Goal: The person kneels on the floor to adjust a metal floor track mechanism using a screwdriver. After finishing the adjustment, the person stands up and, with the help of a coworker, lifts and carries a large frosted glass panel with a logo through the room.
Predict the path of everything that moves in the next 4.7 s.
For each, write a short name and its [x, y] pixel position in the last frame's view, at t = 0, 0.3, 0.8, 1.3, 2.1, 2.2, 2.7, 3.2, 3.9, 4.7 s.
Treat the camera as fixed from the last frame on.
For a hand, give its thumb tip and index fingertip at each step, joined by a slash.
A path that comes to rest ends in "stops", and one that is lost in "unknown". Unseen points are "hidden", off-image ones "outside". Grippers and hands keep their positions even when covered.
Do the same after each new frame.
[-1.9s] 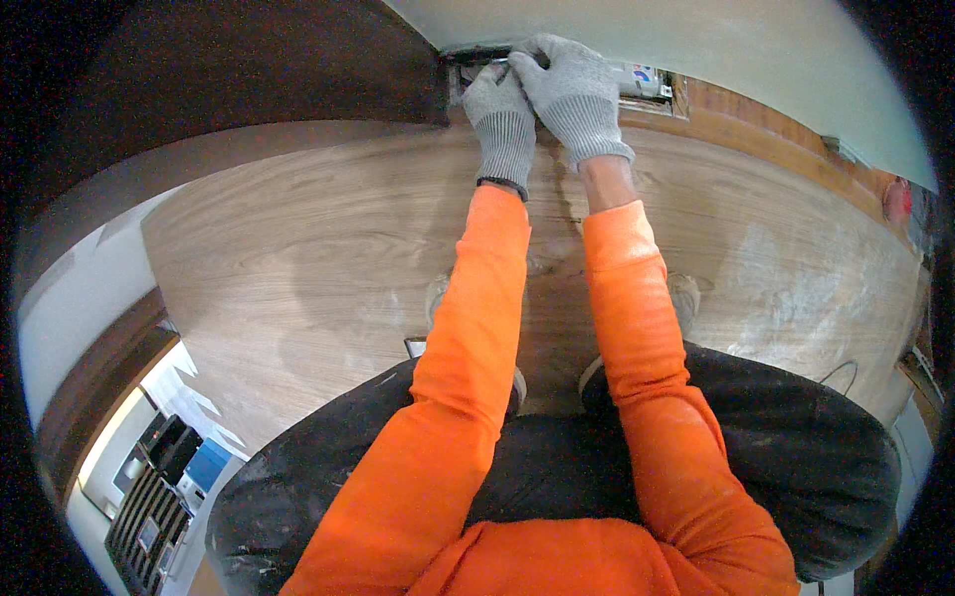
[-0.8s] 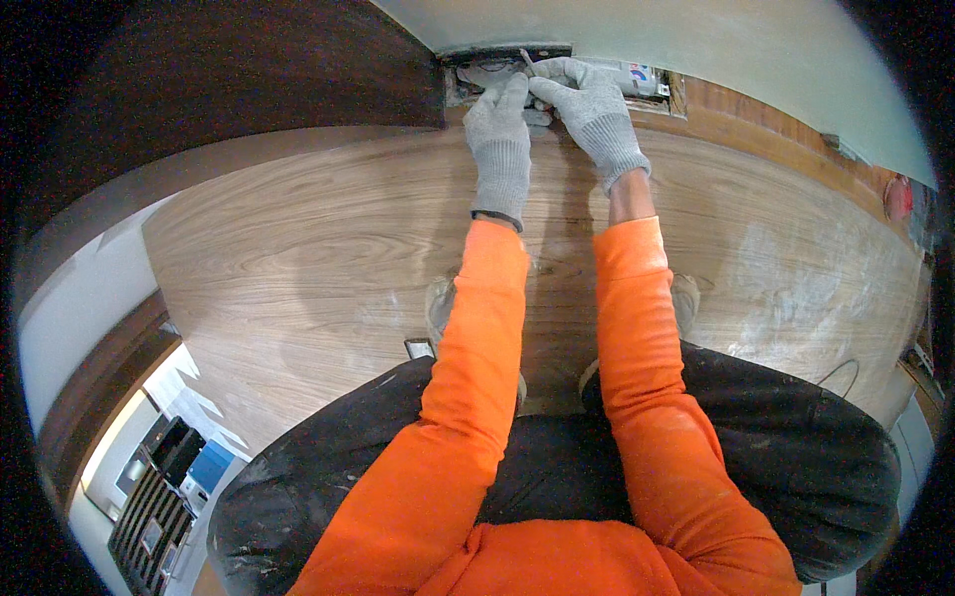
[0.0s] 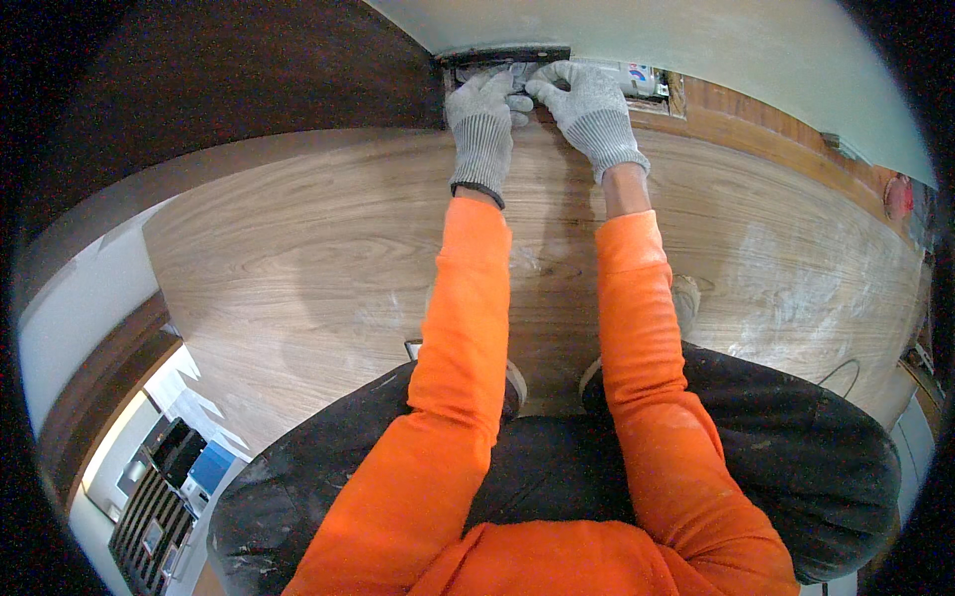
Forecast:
left hand: [506, 68]/[515, 72] [506, 73]/[516, 70] [507, 69]/[515, 67] [514, 77]/[513, 76] [503, 68]/[508, 75] [494, 69]/[505, 70] [498, 71]/[510, 76] [506, 83]/[496, 75] [497, 95]/[496, 83] [482, 70]/[485, 60]
right hand: [532, 85]/[545, 78] [532, 80]/[543, 74] [534, 74]/[542, 70] [536, 69]/[546, 68] [546, 55]/[551, 52] [546, 55]/[553, 52] [510, 70]/[523, 70] [509, 64]/[523, 69] [506, 81]/[518, 72] [527, 94]/[538, 94]

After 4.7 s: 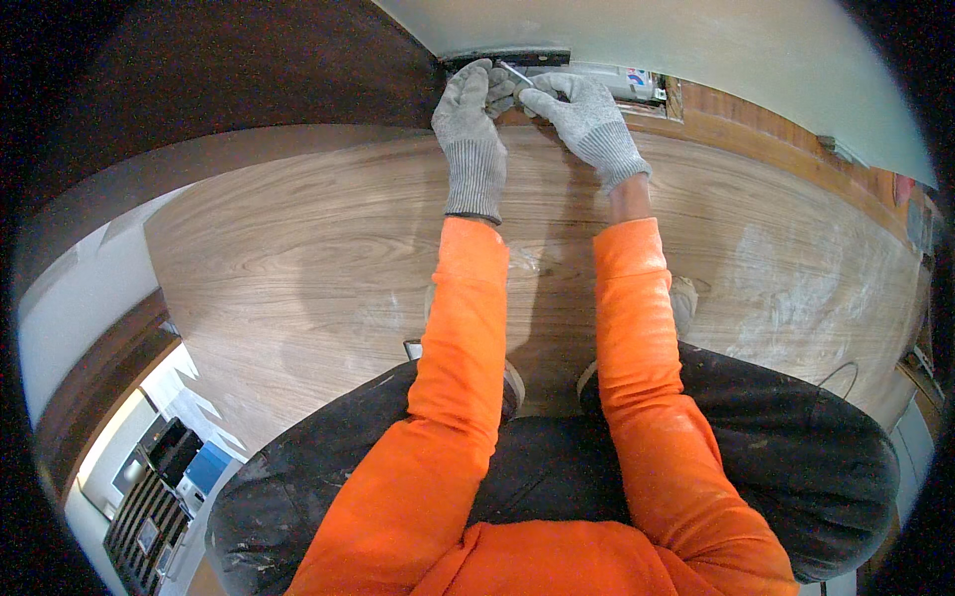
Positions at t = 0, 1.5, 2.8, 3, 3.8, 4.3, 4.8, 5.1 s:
left hand: [480, 73]/[484, 63] [489, 68]/[496, 62] [484, 76]/[491, 69] [490, 87]/[493, 78] [519, 72]/[514, 75] [508, 73]/[515, 74] [512, 69]/[516, 73] [519, 83]/[509, 77]
right hand: [524, 97]/[535, 98] [526, 94]/[541, 112] [505, 89]/[516, 111] [514, 89]/[518, 105] [520, 85]/[534, 77] [538, 85]/[545, 75] [535, 82]/[541, 77] [525, 72]/[531, 67]

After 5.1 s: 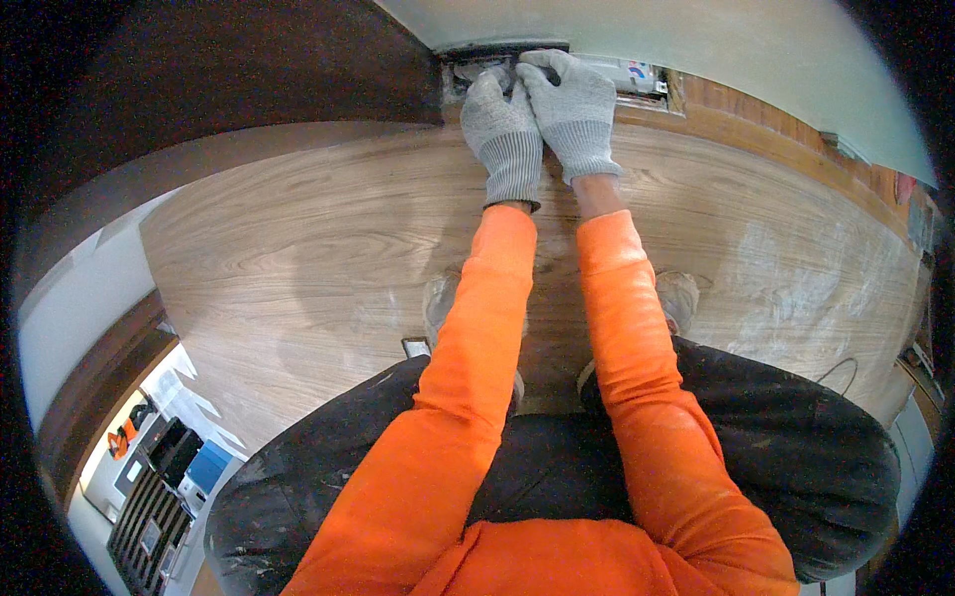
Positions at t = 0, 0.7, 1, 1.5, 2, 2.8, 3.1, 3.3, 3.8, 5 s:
left hand: [516, 76]/[506, 71] [509, 76]/[514, 82] [512, 81]/[504, 73] [506, 78]/[497, 66] [507, 79]/[496, 67] [519, 79]/[509, 73] [515, 80]/[508, 77] [511, 80]/[505, 77] [507, 77]/[494, 76] [481, 73]/[496, 62]
right hand: [522, 65]/[528, 61] [528, 62]/[534, 53] [520, 73]/[528, 62] [536, 75]/[538, 68] [537, 75]/[538, 69] [535, 72]/[541, 66] [534, 72]/[539, 68] [534, 74]/[541, 68] [534, 74]/[539, 70] [482, 68]/[484, 60]

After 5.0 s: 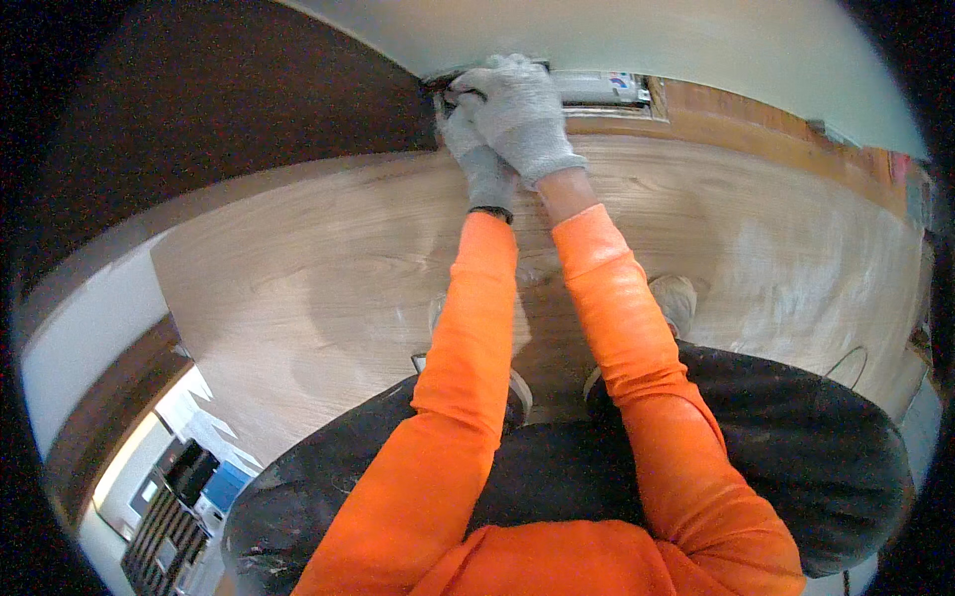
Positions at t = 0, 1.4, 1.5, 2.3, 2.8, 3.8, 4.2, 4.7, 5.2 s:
left hand: [470, 96]/[483, 85] [456, 99]/[454, 100] [456, 99]/[454, 100] [450, 97]/[447, 98] [452, 95]/[449, 94] [448, 86]/[448, 88] stops
right hand: [468, 93]/[470, 84] [503, 86]/[498, 96] [502, 86]/[499, 96] [495, 88]/[500, 101] [496, 84]/[503, 97] [501, 84]/[506, 101] [499, 81]/[508, 96] [497, 81]/[497, 100] [499, 83]/[496, 99]

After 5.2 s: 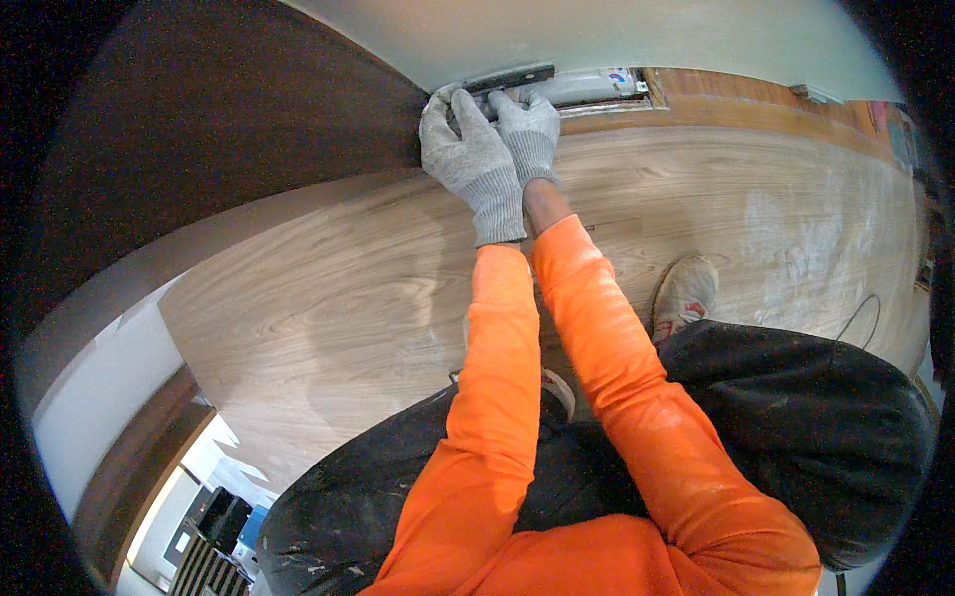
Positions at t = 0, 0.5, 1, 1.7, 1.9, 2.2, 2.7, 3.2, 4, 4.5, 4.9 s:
dark hex key: hidden hidden hidden hidden hidden hidden hidden hidden [491, 117] [503, 119] [510, 202]
left hand: [458, 93]/[456, 94] [456, 90]/[455, 89] [456, 87]/[455, 84] [454, 85]/[455, 84] [455, 85]/[455, 83] [455, 85]/[455, 83] [453, 84]/[454, 83] [452, 83]/[453, 80] [446, 73]/[447, 74] [412, 39]/[410, 32] outside
right hand: [501, 91]/[499, 107] [500, 92]/[499, 106] [502, 91]/[487, 108] [497, 93]/[508, 106] [492, 95]/[505, 106] [495, 96]/[505, 107] [499, 92]/[509, 103] [497, 92]/[508, 105] [502, 109]/[516, 113] [504, 144]/[513, 144] [512, 211]/[513, 203]

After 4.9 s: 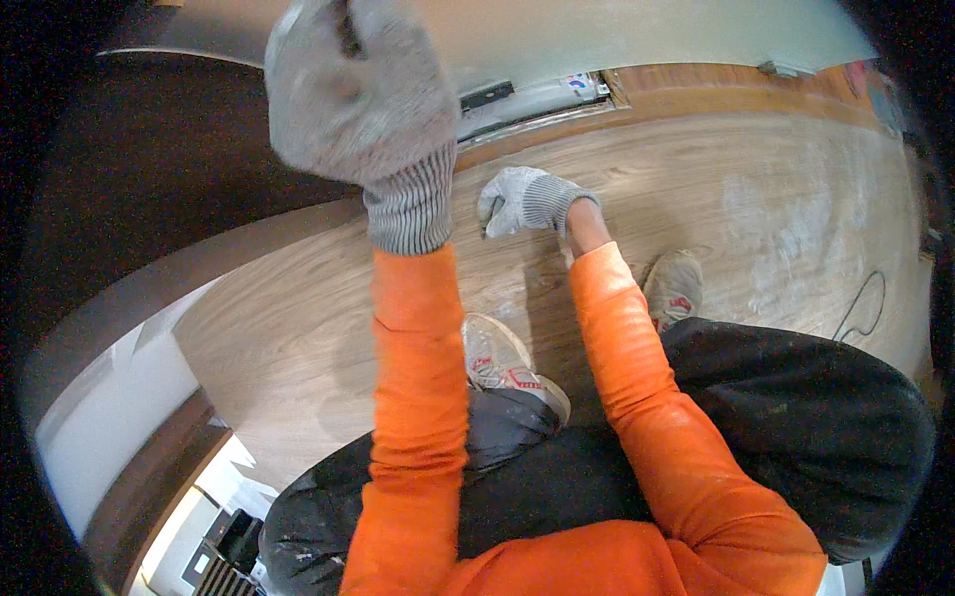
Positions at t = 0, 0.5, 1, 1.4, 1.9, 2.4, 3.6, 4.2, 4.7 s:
small silver wrench: hidden hidden [508, 568] [494, 542] [478, 548] stops
dark hex key: [488, 218] [441, 142] hidden hidden hidden hidden hidden hidden hidden
left hand: outside [467, 309]/[483, 269] [466, 538]/[481, 518] [442, 526]/[454, 500] [431, 531]/[442, 503] [430, 537]/[444, 508] [429, 533]/[439, 507] stops
right hand: [489, 226]/[492, 218] [458, 129]/[453, 137] [431, 125]/[428, 130] [433, 129]/[433, 134] [431, 124]/[429, 131] [437, 128]/[432, 132] [438, 127]/[430, 133] [437, 124]/[433, 133] [434, 125]/[426, 140]

